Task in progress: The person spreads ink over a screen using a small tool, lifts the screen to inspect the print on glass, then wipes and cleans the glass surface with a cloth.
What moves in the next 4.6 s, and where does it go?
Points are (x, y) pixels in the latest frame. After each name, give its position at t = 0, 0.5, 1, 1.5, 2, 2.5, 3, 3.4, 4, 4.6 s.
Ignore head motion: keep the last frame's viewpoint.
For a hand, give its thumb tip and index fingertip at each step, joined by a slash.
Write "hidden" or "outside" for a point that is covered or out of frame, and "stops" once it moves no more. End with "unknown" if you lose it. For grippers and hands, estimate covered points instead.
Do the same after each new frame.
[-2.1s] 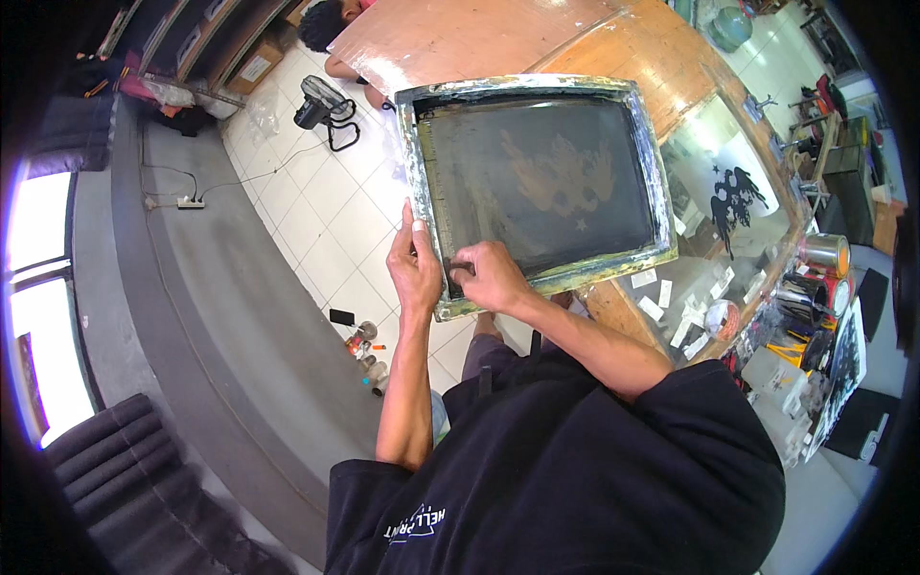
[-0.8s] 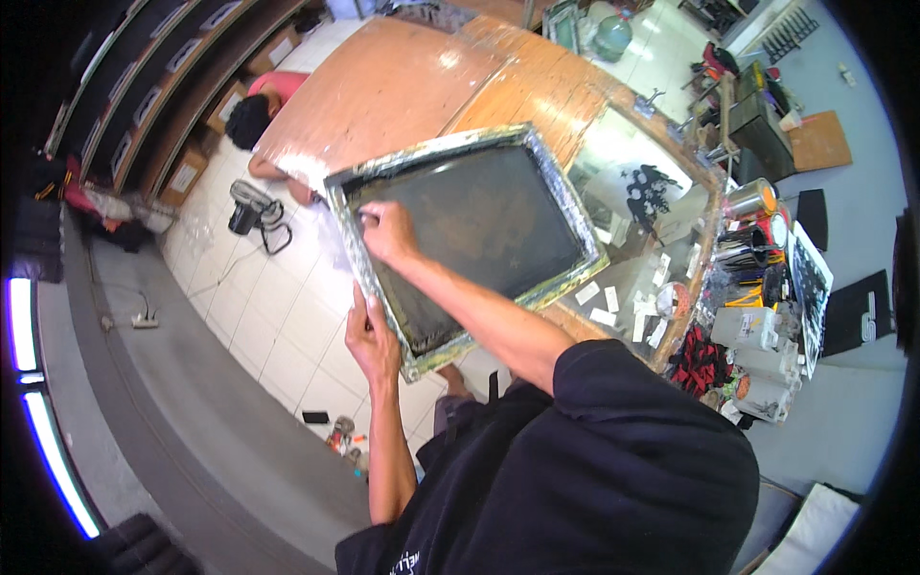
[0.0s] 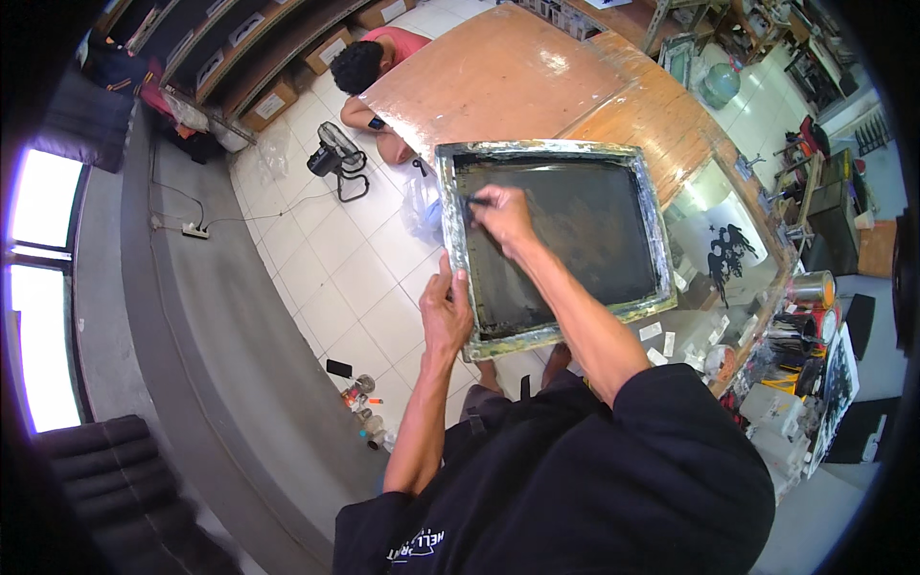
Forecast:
screen printing frame: (555, 244) (582, 209) (582, 2) outside outside outside outside outside outside outside
dark ink-soaked rag: (474, 206) (578, 250) (749, 377) (723, 419) (679, 479) (708, 461) (700, 449) (680, 467) (674, 461) (665, 477)
left hand: (459, 273)/(443, 253) (474, 196)/(461, 219) outside outside outside outside outside outside stops
right hand: (467, 209)/(465, 205) (596, 259)/(595, 244) (747, 386)/(759, 365) (709, 436)/(731, 419) (666, 485)/(691, 478) (703, 468)/(714, 466) (693, 456)/(713, 446) (673, 471)/(690, 466) (661, 471)/(684, 464) (650, 481)/(671, 475)

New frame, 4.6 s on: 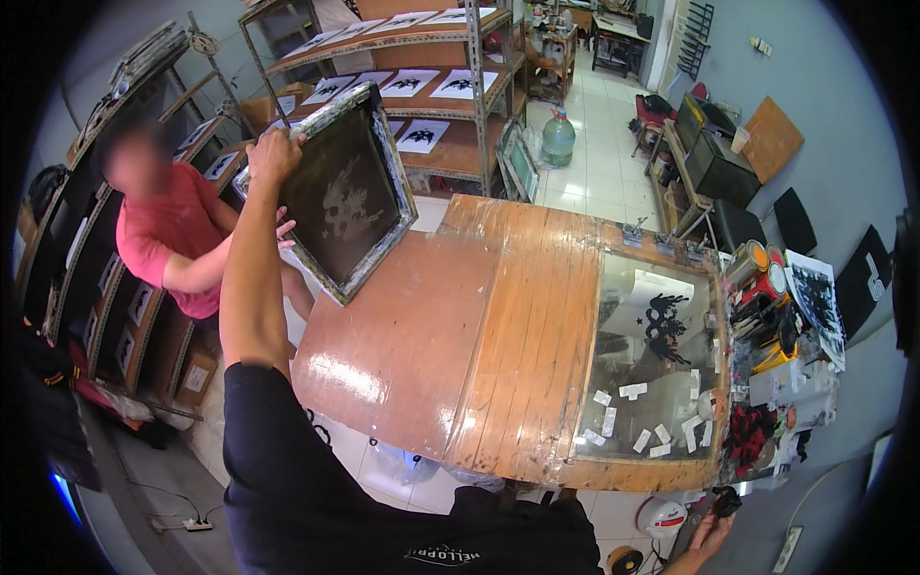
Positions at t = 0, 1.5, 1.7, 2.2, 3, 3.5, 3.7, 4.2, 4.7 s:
screen printing frame: (338, 194) hidden (604, 191) stops
dark ink-soaked rag: (727, 502) (604, 449) (473, 507) (394, 443) hidden hidden hidden hidden hidden
roll of tape: hidden (709, 401) (709, 401) (709, 401) (709, 401) (709, 401) (709, 401) (710, 399) (738, 389)
left hand: (299, 137)/(284, 137) (357, 561)/(363, 559) outside outside (420, 521)/(418, 528) (616, 450)/(610, 441) (660, 404)/(669, 389) (665, 373)/(675, 379) (656, 385)/(667, 379)
right hand: (717, 515)/(730, 495) (615, 456)/(597, 431) (482, 509)/(460, 494) (394, 446)/(402, 443) (605, 476)/(599, 458) (743, 468)/(744, 455) (761, 466)/(760, 453) (702, 418)/(720, 401) (729, 403)/(743, 385)

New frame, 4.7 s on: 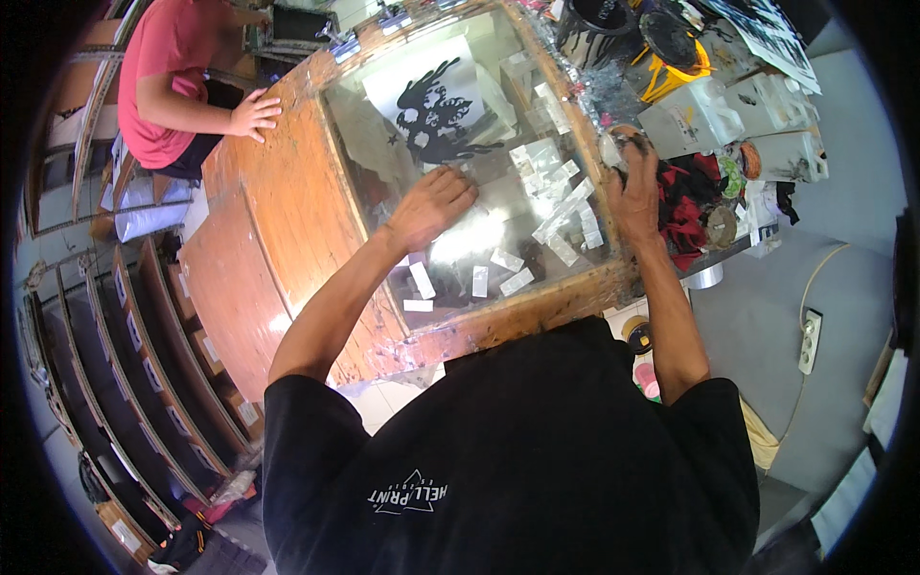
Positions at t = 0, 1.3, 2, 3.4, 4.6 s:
left hand: (457, 209)/(469, 194) (410, 337)/(374, 305) (381, 230)/(367, 213) (379, 219)/(373, 212) (393, 210)/(379, 203)
right hand: (618, 172)/(628, 140) (607, 252)/(626, 225) (639, 216)/(649, 194) (630, 192)/(641, 166) (641, 220)/(650, 197)

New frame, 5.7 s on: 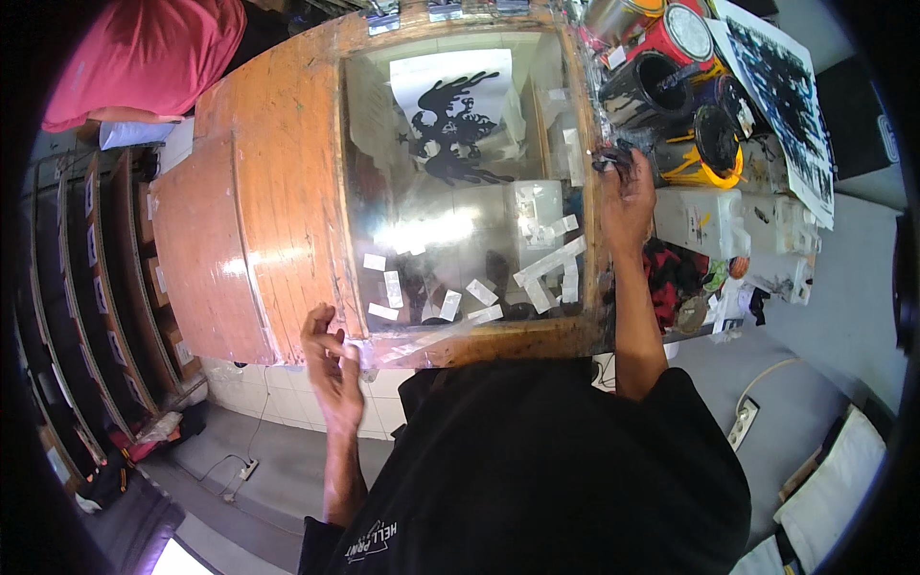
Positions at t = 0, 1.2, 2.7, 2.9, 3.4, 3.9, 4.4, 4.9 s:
translucent plastic solvent bottle: (700, 223) (700, 223) (669, 244) (579, 263) (556, 265) (658, 297) (752, 213) (725, 215)
small red rag: hidden (726, 246) (463, 151) (463, 151) (463, 151) (463, 151) (463, 151) (453, 154)
left hand: (351, 341)/(341, 339) (349, 338)/(346, 303) (273, 339)/(302, 353) (288, 337)/(309, 352) (307, 347)/(314, 347) (279, 284)/(274, 310) (275, 237)/(286, 238) (308, 229)/(298, 243)
right hand: (607, 168)/(623, 145) (734, 249)/(738, 244) (667, 242)/(715, 219) (565, 243)/(611, 215) (527, 239)/(562, 215) (658, 308)/(694, 270) (724, 215)/(748, 234) (435, 215)/(453, 161)

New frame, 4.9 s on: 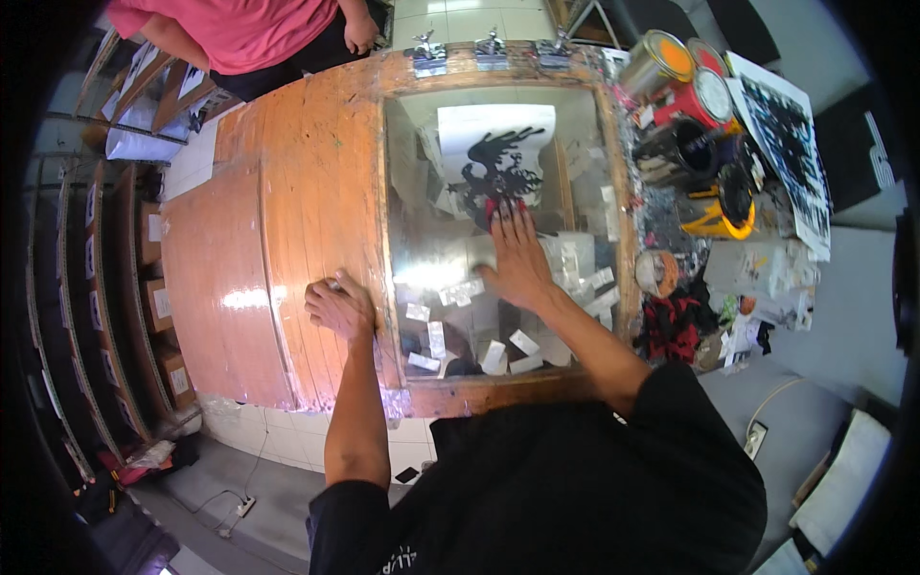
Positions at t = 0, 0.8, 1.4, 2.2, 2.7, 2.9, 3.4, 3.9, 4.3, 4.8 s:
small red rag: (503, 207) (444, 166) (480, 225) (546, 231) (556, 179) (487, 214) (494, 157) (540, 154) (563, 221) (288, 435)
left hand: (342, 269)/(328, 281) (343, 271)/(331, 284) (340, 270)/(327, 283) (337, 271)/(326, 286) (337, 270)/(325, 284) (336, 271)/(323, 286) (336, 278)/(328, 289) (336, 273)/(328, 281) (342, 269)/(333, 273) (304, 470)/(304, 464)
right hand: (478, 265)/(499, 212) (422, 226)/(440, 171) (452, 287)/(477, 229) (504, 283)/(535, 232) (510, 227)/(550, 180) (457, 282)/(480, 220) (469, 213)/(494, 162) (528, 195)/(519, 181) (572, 232)/(566, 219) (306, 425)/(297, 424)

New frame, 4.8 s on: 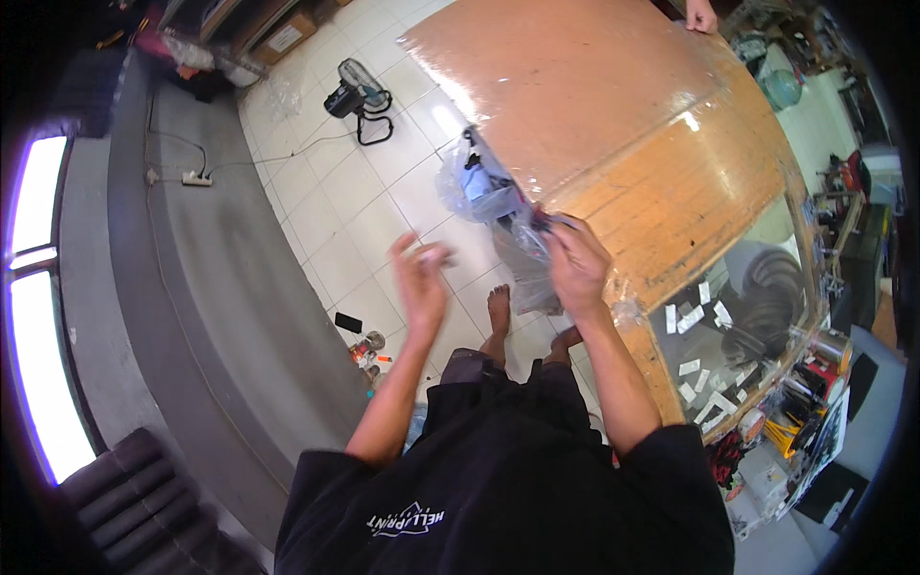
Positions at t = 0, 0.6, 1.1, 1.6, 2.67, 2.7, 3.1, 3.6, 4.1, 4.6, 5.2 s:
red and black cloth: hidden hidden hidden hidden (792, 466) (795, 436) (764, 351) (793, 300) (757, 275) (777, 242) (764, 284)
left hand: (434, 250)/(437, 245) (465, 189)/(461, 178) (450, 169)/(446, 164) (382, 161)/(359, 153) (684, 174)/(667, 149) (685, 175)/(668, 150) (687, 179)/(669, 155) (686, 181)/(666, 155) (687, 182)/(668, 156) (686, 187)/(669, 159) (695, 185)/(674, 158)
right hand: (550, 234)/(549, 222) (552, 299)/(549, 286) (661, 475)/(668, 474) (708, 501)/(713, 501) (802, 466)/(797, 460) (801, 439)/(795, 436) (740, 331)/(765, 340) (776, 274)/(791, 289) (744, 279)/(760, 269) (756, 249)/(774, 239) (736, 280)/(761, 277)

